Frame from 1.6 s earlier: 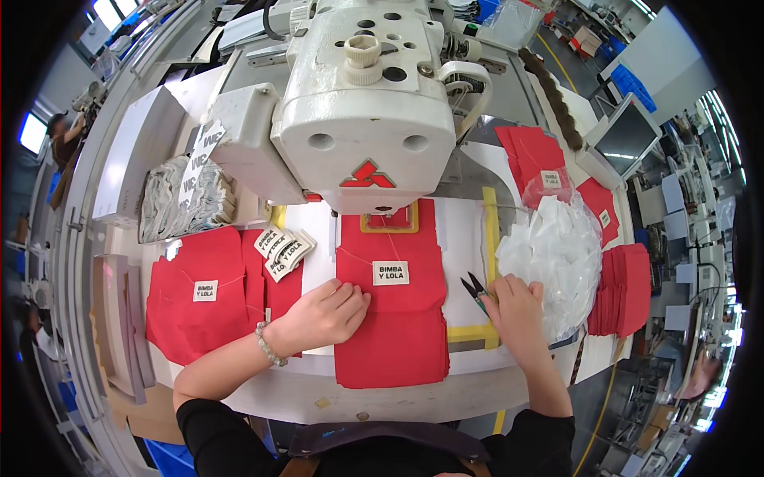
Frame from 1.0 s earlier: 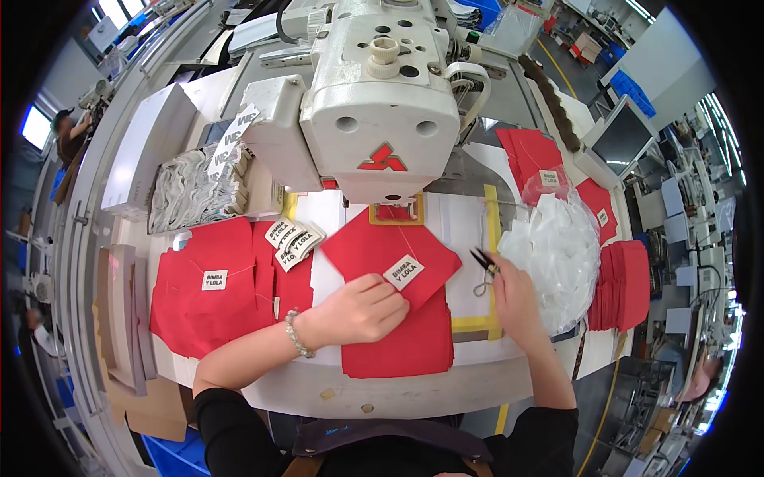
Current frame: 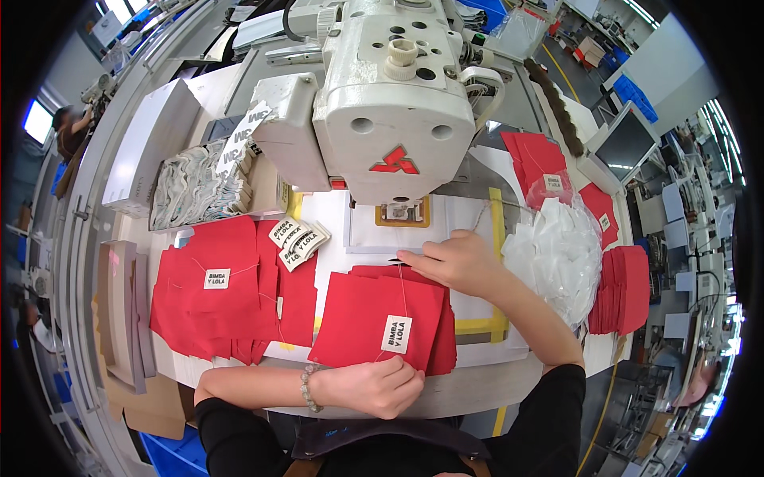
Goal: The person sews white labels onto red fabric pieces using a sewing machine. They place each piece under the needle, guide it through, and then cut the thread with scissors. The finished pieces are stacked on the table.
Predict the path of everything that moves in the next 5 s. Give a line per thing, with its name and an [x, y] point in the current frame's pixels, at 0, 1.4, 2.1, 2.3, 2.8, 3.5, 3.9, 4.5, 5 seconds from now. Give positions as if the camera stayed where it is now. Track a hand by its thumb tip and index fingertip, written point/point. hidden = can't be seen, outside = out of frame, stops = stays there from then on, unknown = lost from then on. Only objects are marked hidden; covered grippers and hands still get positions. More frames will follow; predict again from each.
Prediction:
red fabric piece with label: [377, 322] [347, 330] [342, 332] [268, 310] [219, 290] stops
black and green thread snips: [415, 260] [489, 282] [486, 294] [486, 293] [474, 301] stops
thin white backing piece: hidden hidden hidden hidden hidden hidden [513, 273] [477, 306] [463, 321]
left hand: [404, 382]/[416, 371] [316, 376]/[327, 367] [304, 354]/[312, 348] [229, 348]/[232, 341] [205, 295]/[214, 282] [440, 322]/[457, 309] [435, 324]/[453, 313] [462, 310]/[487, 286] [450, 309]/[454, 303]
right hand: [431, 268]/[407, 256] [489, 284]/[490, 261] [486, 295]/[491, 273] [484, 295]/[490, 273] [467, 306]/[474, 283] [527, 292]/[526, 288] [527, 280]/[526, 279] [477, 321]/[483, 311] [459, 329]/[460, 315]

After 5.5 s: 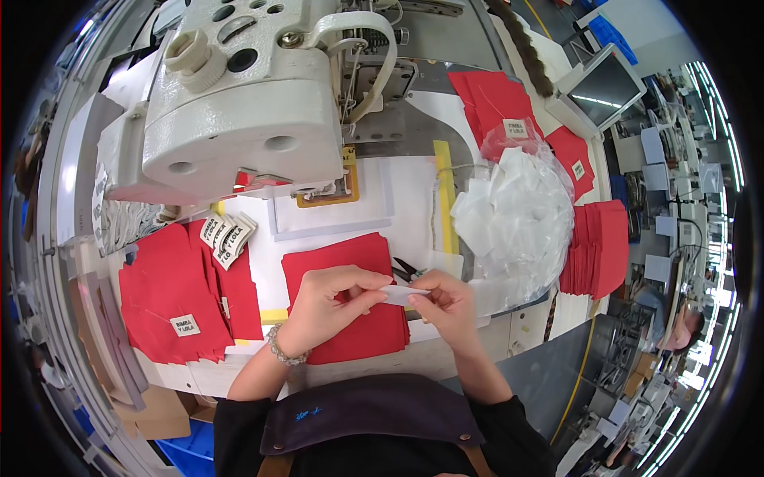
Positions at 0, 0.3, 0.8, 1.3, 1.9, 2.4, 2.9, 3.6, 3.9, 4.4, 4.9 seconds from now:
black and green thread snips: [412, 273] [412, 273] [412, 273] [412, 273] [412, 273] [412, 273] [412, 273] [423, 280] [419, 297] stops
thin white backing piece: [402, 295] [363, 257] [335, 217] [333, 218] [331, 215] [333, 213] [326, 198] [318, 196] stops
red fabric piece: [345, 297] [345, 297] [345, 297] [345, 297] [345, 297] [345, 297] [345, 297] [346, 300] [346, 299] [388, 237] [412, 218]
left hand: [381, 296]/[385, 284] [358, 274]/[368, 265] [337, 255]/[338, 211] [356, 272]/[340, 220] [341, 271]/[330, 212] [343, 270]/[333, 218] [367, 246]/[349, 186] [353, 285]/[352, 280] [346, 289]/[348, 285] [403, 292]/[408, 254] [362, 270]/[373, 256]
right hand: [408, 303]/[407, 292] [399, 261]/[384, 254] [368, 240]/[360, 213] [356, 242]/[354, 207] [372, 228]/[366, 201] [369, 227]/[365, 203] [370, 227]/[369, 204] [426, 284]/[429, 278] [418, 298]/[420, 283] [431, 257]/[431, 210] [444, 248]/[460, 192]

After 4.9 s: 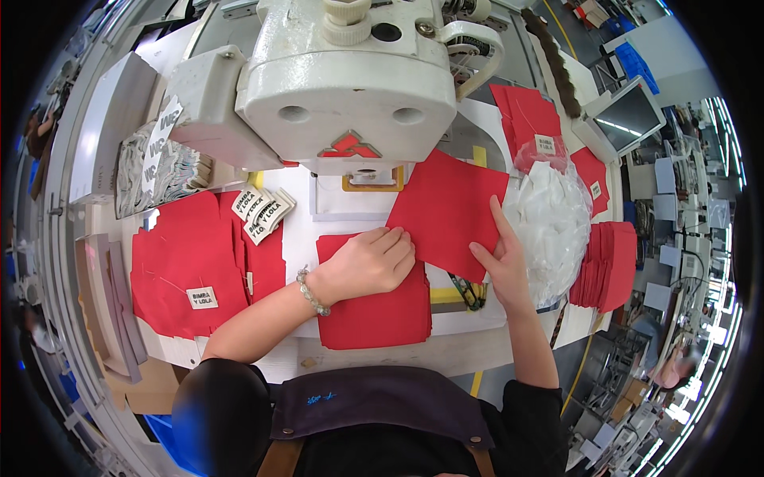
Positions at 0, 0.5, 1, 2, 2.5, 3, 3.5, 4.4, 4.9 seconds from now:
red fabric piece: [448, 215] [389, 186] [371, 185] stops
white BIMBA Y LOLA label: hidden hidden hidden hidden hidden [265, 223] [281, 251] [374, 178] [375, 178]
left hand: [393, 259]/[406, 247] [347, 221]/[357, 207] [332, 227]/[326, 204] [320, 224]/[321, 209] [312, 229]/[318, 212] [267, 245]/[246, 221] [270, 260]/[271, 257] [368, 226]/[374, 187] [381, 233]/[370, 186]
right hand: [472, 247]/[492, 197] [427, 214]/[444, 151] [415, 214]/[406, 198] [441, 224]/[429, 212] [438, 228]/[428, 215] [442, 229]/[430, 213] [421, 242]/[415, 221] [388, 191]/[383, 183] [386, 191]/[382, 184]

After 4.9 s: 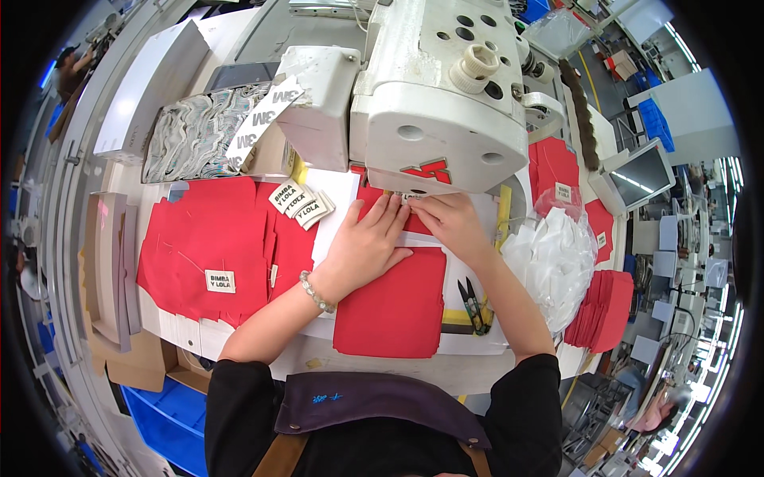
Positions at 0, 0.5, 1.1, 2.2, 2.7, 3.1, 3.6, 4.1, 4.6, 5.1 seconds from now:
left hand: [405, 251]/[404, 205] [417, 253]/[403, 200] [405, 252]/[402, 202] [384, 244]/[376, 204] [386, 243]/[376, 206] [383, 242]/[377, 205] [380, 242]/[373, 209] [375, 238]/[372, 208] [374, 224]/[372, 194] [370, 223]/[371, 195]
right hand: [416, 213]/[414, 205] [428, 228]/[419, 211] [419, 226]/[411, 202] [428, 227]/[409, 200] [426, 224]/[406, 198] [426, 223]/[409, 200] [425, 225]/[405, 201] [424, 226]/[407, 203] [424, 212]/[413, 192] [435, 219]/[423, 202]

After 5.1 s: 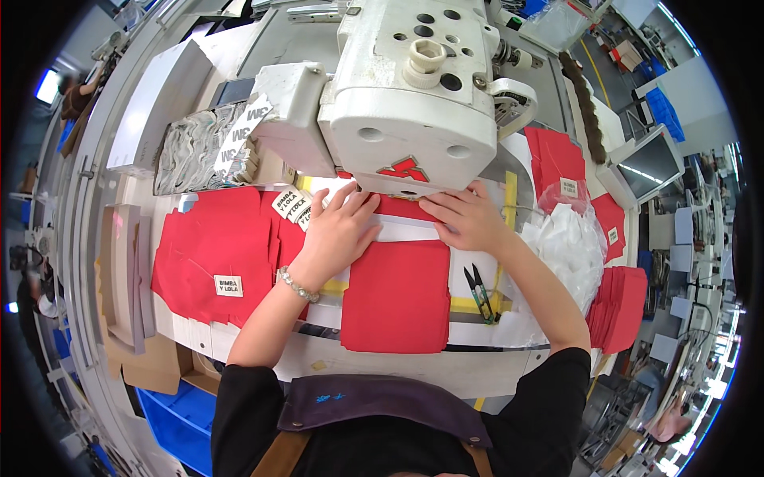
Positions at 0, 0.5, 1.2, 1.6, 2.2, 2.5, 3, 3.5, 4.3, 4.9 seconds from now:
white BIMBA Y LOLA label: [405, 194] [386, 196] [395, 204] [401, 208] [398, 205] [402, 206] [392, 203] [398, 201] [408, 198] [408, 198]
left hand: [373, 227]/[373, 200] [342, 233]/[347, 211] [366, 216]/[378, 204] [378, 217]/[400, 206] [364, 210]/[381, 204] [367, 212]/[386, 206] [372, 210]/[395, 202] [361, 197]/[364, 193] [333, 216]/[361, 199] [364, 224]/[372, 208]
right hand: [438, 221]/[425, 204] [420, 241]/[403, 221] [424, 245]/[410, 224] [422, 245]/[417, 222] [418, 240]/[414, 221] [417, 238]/[413, 220] [416, 240]/[411, 223] [419, 218]/[422, 202] [444, 227]/[439, 215] [451, 227]/[447, 221]

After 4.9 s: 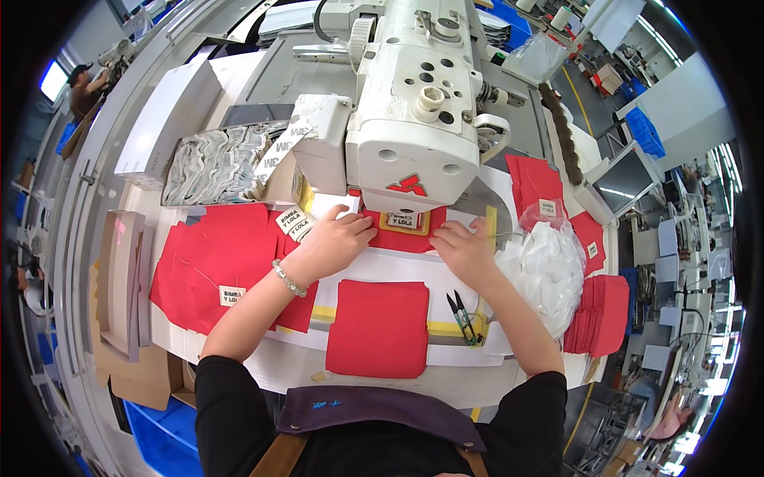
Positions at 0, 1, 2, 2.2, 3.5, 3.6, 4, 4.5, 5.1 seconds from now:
black and green thread snips: [462, 317] hidden [484, 300] [471, 283] [449, 287] [452, 292] [458, 297] [453, 311] [449, 321]
red fabric piece: [403, 223] [404, 265] [375, 306] [374, 321] [341, 284] [341, 286] [235, 283] [208, 273] [208, 273]
white BIMBA Y LOLA label: [402, 221] [404, 283] [391, 313] [391, 326] hidden hidden [233, 308] [209, 299] [209, 299]
left hand: [362, 244]/[369, 230] [365, 310]/[379, 297] [387, 356]/[409, 347] [387, 369]/[410, 359] [318, 277]/[321, 270] [318, 280]/[321, 273] [136, 340]/[185, 325] [162, 290]/[151, 271] [292, 263]/[286, 238]
right hand: [441, 248]/[436, 242] [446, 309]/[445, 307] [481, 306]/[487, 302] [465, 292]/[474, 287] [443, 290]/[446, 270] [445, 295]/[450, 275] [451, 301]/[457, 281] [447, 313]/[454, 294] [487, 308]/[494, 299]

